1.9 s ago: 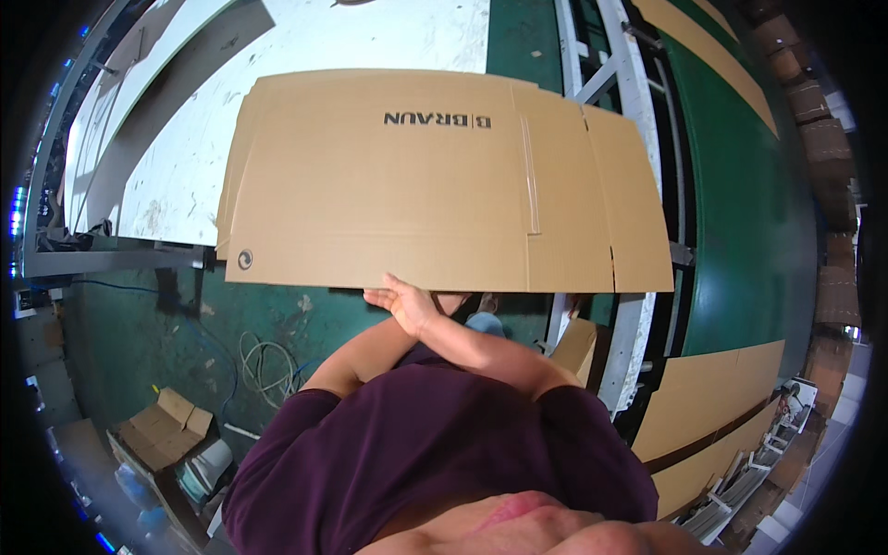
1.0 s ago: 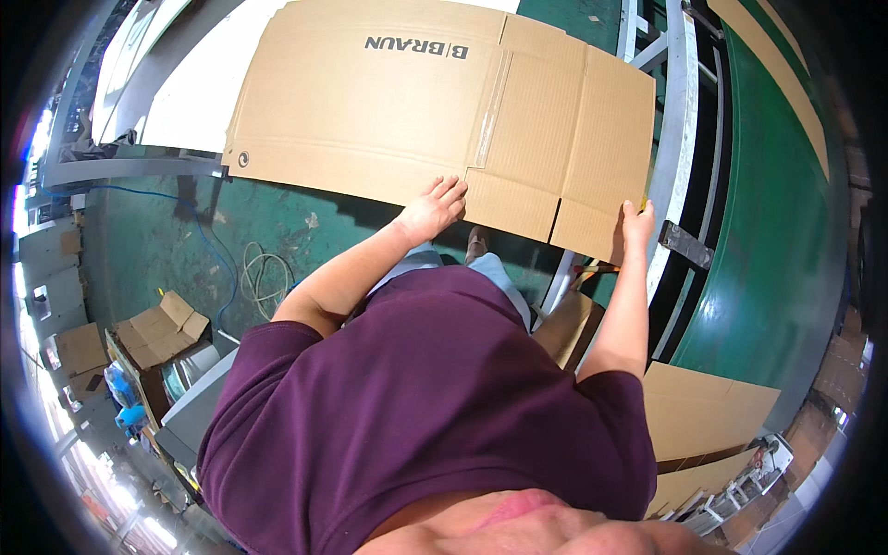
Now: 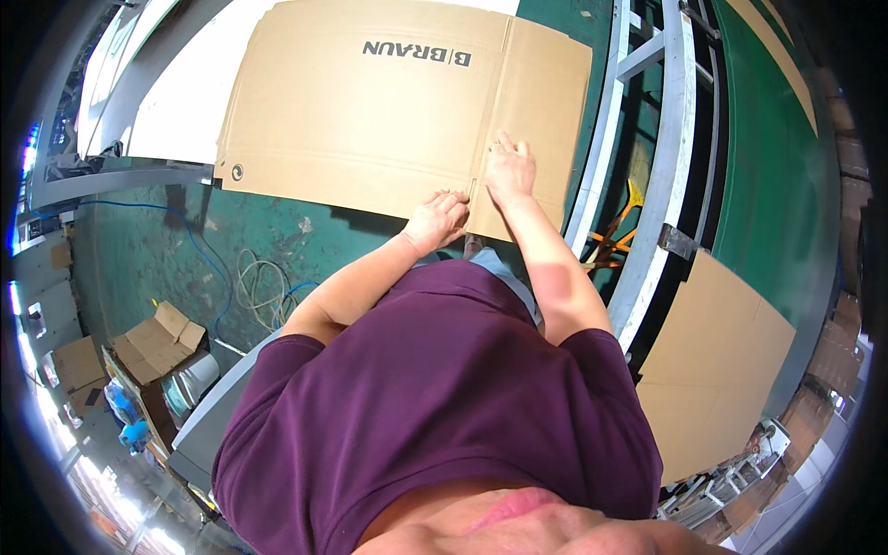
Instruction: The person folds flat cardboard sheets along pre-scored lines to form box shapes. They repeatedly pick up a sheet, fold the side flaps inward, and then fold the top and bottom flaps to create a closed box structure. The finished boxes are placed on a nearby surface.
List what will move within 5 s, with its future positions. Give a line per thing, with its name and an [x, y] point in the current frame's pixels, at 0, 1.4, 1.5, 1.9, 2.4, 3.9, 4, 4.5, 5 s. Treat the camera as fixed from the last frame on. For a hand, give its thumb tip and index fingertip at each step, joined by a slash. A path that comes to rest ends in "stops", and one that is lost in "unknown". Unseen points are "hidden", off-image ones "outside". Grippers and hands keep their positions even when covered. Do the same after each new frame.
brown B|BRAUN cardboard sheet: [402, 118] [409, 123] [411, 117] [419, 111] [407, 103] stops
brown B|BRAUN cardboard sheet: [715, 361] [715, 361] [715, 361] [715, 361] [815, 167] [819, 256] [840, 287] [428, 142] [296, 128]
left hand: [462, 233]/[468, 210] [459, 243]/[474, 215] [458, 241]/[471, 212] [438, 239]/[450, 213] [418, 233]/[428, 210] [441, 224]/[456, 198] [442, 224]/[456, 198] [465, 226]/[471, 207] [469, 225]/[479, 200]
right hand: [486, 160]/[492, 145] [578, 137]/[569, 141] [568, 158]/[558, 160] [652, 187]/[672, 183] [744, 206]/[750, 194] [684, 211]/[688, 207] [683, 200]/[689, 194] [503, 211]/[496, 204] [564, 185]/[570, 183]

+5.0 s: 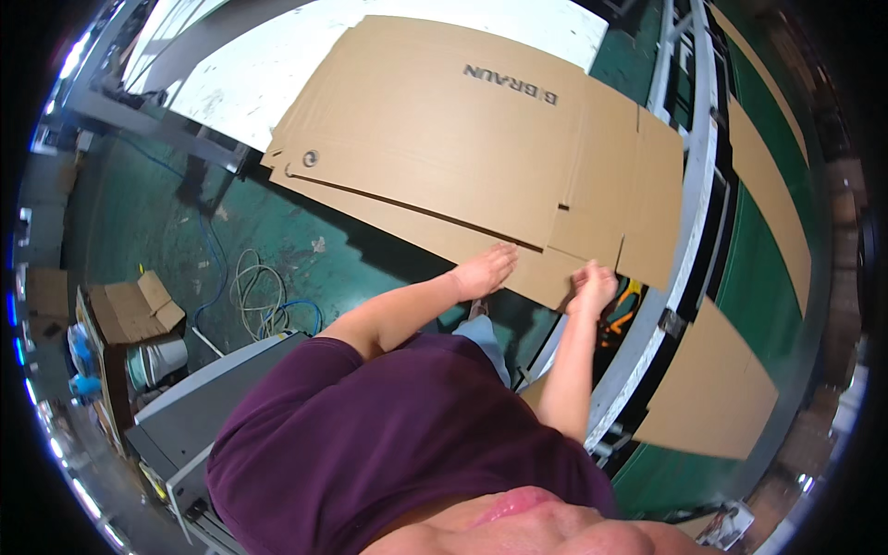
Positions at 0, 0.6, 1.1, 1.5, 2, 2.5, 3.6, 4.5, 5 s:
brown B|BRAUN cardboard sheet: [479, 150] [522, 185] [512, 184] [485, 163] [484, 168] [500, 159] [492, 146] [475, 167] [473, 161]
left hand: [501, 282]/[515, 261] [478, 307]/[491, 295] [496, 274]/[509, 263] [497, 274]/[508, 262] [501, 281]/[512, 260] [496, 284]/[509, 261] [497, 288]/[506, 282] [492, 280]/[507, 263] [487, 274]/[500, 257]
right hand: [591, 262]/[596, 261] [591, 317]/[598, 314] [585, 308]/[603, 288] [531, 280]/[540, 257] [529, 283]/[540, 260] [597, 197]/[623, 197] [609, 195]/[619, 207] [576, 245]/[587, 253] [575, 278]/[597, 278]

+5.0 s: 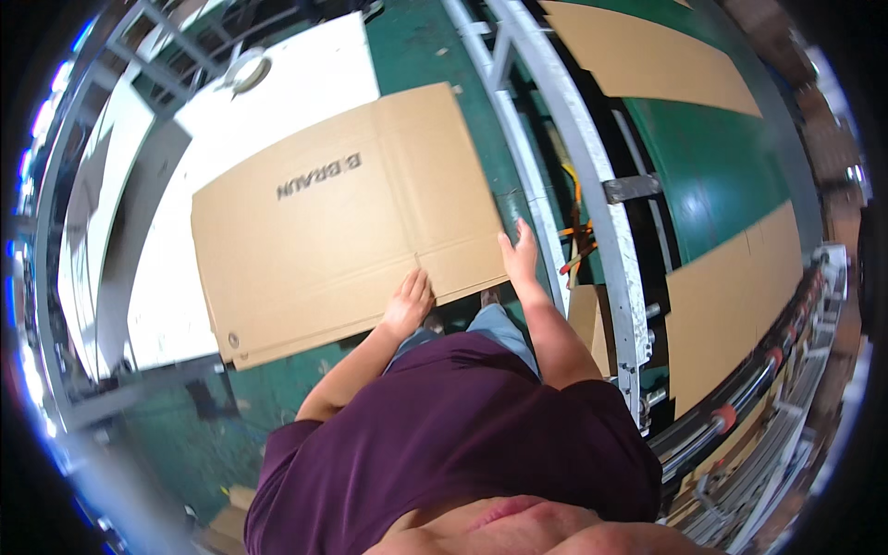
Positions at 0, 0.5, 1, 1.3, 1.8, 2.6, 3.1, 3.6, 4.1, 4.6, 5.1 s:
brown B|BRAUN cardboard sheet: [735, 298] [735, 298] [790, 245] [767, 236] [683, 206] [385, 253] [386, 236] [402, 228] [361, 243] [326, 253] [290, 282]
left hand: [432, 300]/[430, 279] [404, 301]/[406, 281] [402, 296]/[400, 276] [403, 296]/[402, 275] [411, 299]/[412, 277] [443, 301]/[442, 277] [422, 366]/[424, 361] [456, 302]/[456, 283] [455, 299]/[453, 285] [459, 295]/[454, 271] [440, 286]/[435, 273]
right hand: [506, 237]/[526, 219] [681, 360]/[694, 358] [733, 289]/[739, 271] [809, 305]/[809, 303] [677, 260]/[677, 251] [409, 310]/[400, 306] [399, 316]/[399, 344] [587, 189]/[595, 174] [439, 228]/[438, 213] [460, 226]/[468, 198] [434, 194]/[445, 150]

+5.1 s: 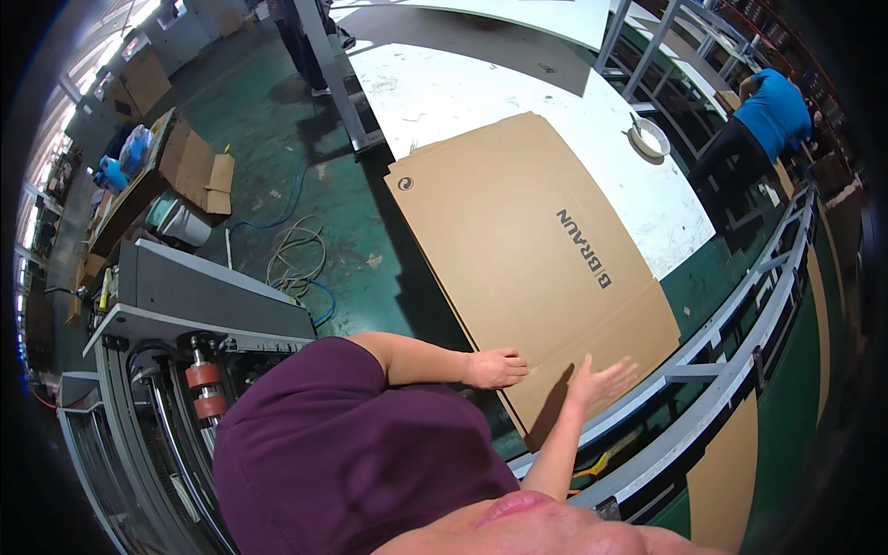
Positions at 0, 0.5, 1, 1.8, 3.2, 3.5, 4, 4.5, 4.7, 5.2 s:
brown B|BRAUN cardboard sheet: [527, 271] [563, 273] [606, 336] [507, 322] stops
brown B|BRAUN cardboard sheet: hidden outside outside [705, 538] [631, 363] [561, 308] [561, 308] [561, 308] [582, 313] [580, 309]
left hand: [508, 385]/[519, 378] [493, 386]/[516, 376] [483, 371]/[508, 365] [471, 352]/[487, 347] [493, 383]/[515, 374] [499, 385]/[517, 372] [492, 376]/[521, 361] [495, 371]/[522, 355] [540, 365]/[559, 356] [530, 362]/[536, 359]
right hand: [586, 360]/[627, 361] [547, 355]/[578, 348] [570, 492]/[592, 502] [658, 509]/[667, 504] [594, 359]/[597, 355] [487, 379]/[523, 357] [496, 391]/[515, 369] [506, 384]/[516, 371] [509, 389]/[526, 377] [626, 457]/[630, 457]

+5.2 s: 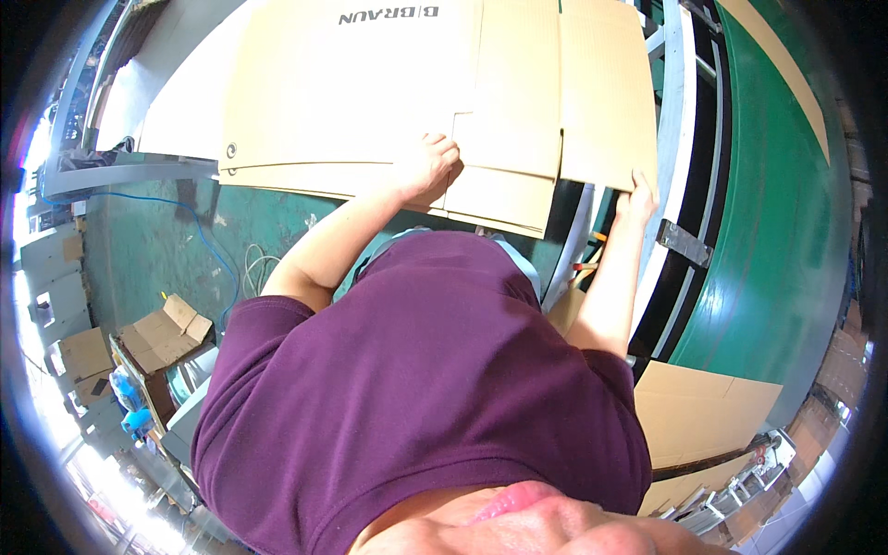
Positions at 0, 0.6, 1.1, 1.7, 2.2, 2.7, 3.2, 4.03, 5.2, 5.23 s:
brown B|BRAUN cardboard sheet: [437, 86] [385, 88] [404, 105] [408, 96] [402, 98] [403, 104] [400, 105] [400, 103] [397, 115] [397, 116]
left hand: [450, 169]/[453, 161] [444, 186]/[447, 176] [430, 207]/[427, 173] [426, 209]/[425, 177] [431, 210]/[432, 177] [430, 209]/[433, 170] [456, 156]/[473, 92] [460, 160]/[475, 96] [439, 203]/[450, 171] [439, 203]/[451, 171]
right hand: [637, 169]/[642, 166] [460, 172]/[463, 158] [440, 204]/[433, 180] [444, 123]/[455, 114] [450, 115]/[461, 113] [452, 128]/[459, 117] [547, 117]/[567, 112] [552, 134]/[563, 127] [475, 157]/[512, 130] [464, 160]/[501, 131]

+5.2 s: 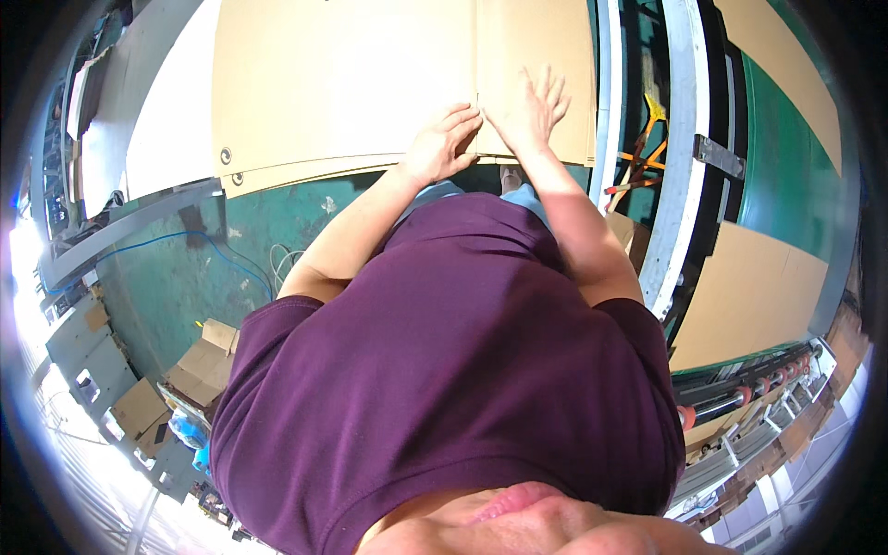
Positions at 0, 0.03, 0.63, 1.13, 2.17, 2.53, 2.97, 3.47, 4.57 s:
brown B|BRAUN cardboard sheet: [402, 72] [403, 73] [414, 45] [398, 43] [398, 43] [398, 43] [398, 43] hidden hidden
brown B|BRAUN cardboard sheet: [752, 298] [752, 298] [752, 298] [752, 298] [682, 24] [702, 24] outside [458, 31] [451, 55]
left hand: [474, 153]/[479, 118] [475, 153]/[480, 118] [464, 151]/[479, 124] [433, 160]/[437, 138] [432, 160]/[441, 139] [435, 159]/[444, 141] [455, 154]/[463, 130] [478, 156]/[480, 131] [501, 167]/[511, 150]
right hand: [499, 98]/[532, 63] [489, 103]/[522, 66] [526, 116]/[545, 84] [726, 181]/[738, 169] [712, 94]/[718, 114] [742, 100]/[736, 95] [772, 80]/[769, 63] [496, 125]/[484, 114] [672, 117]/[686, 116]

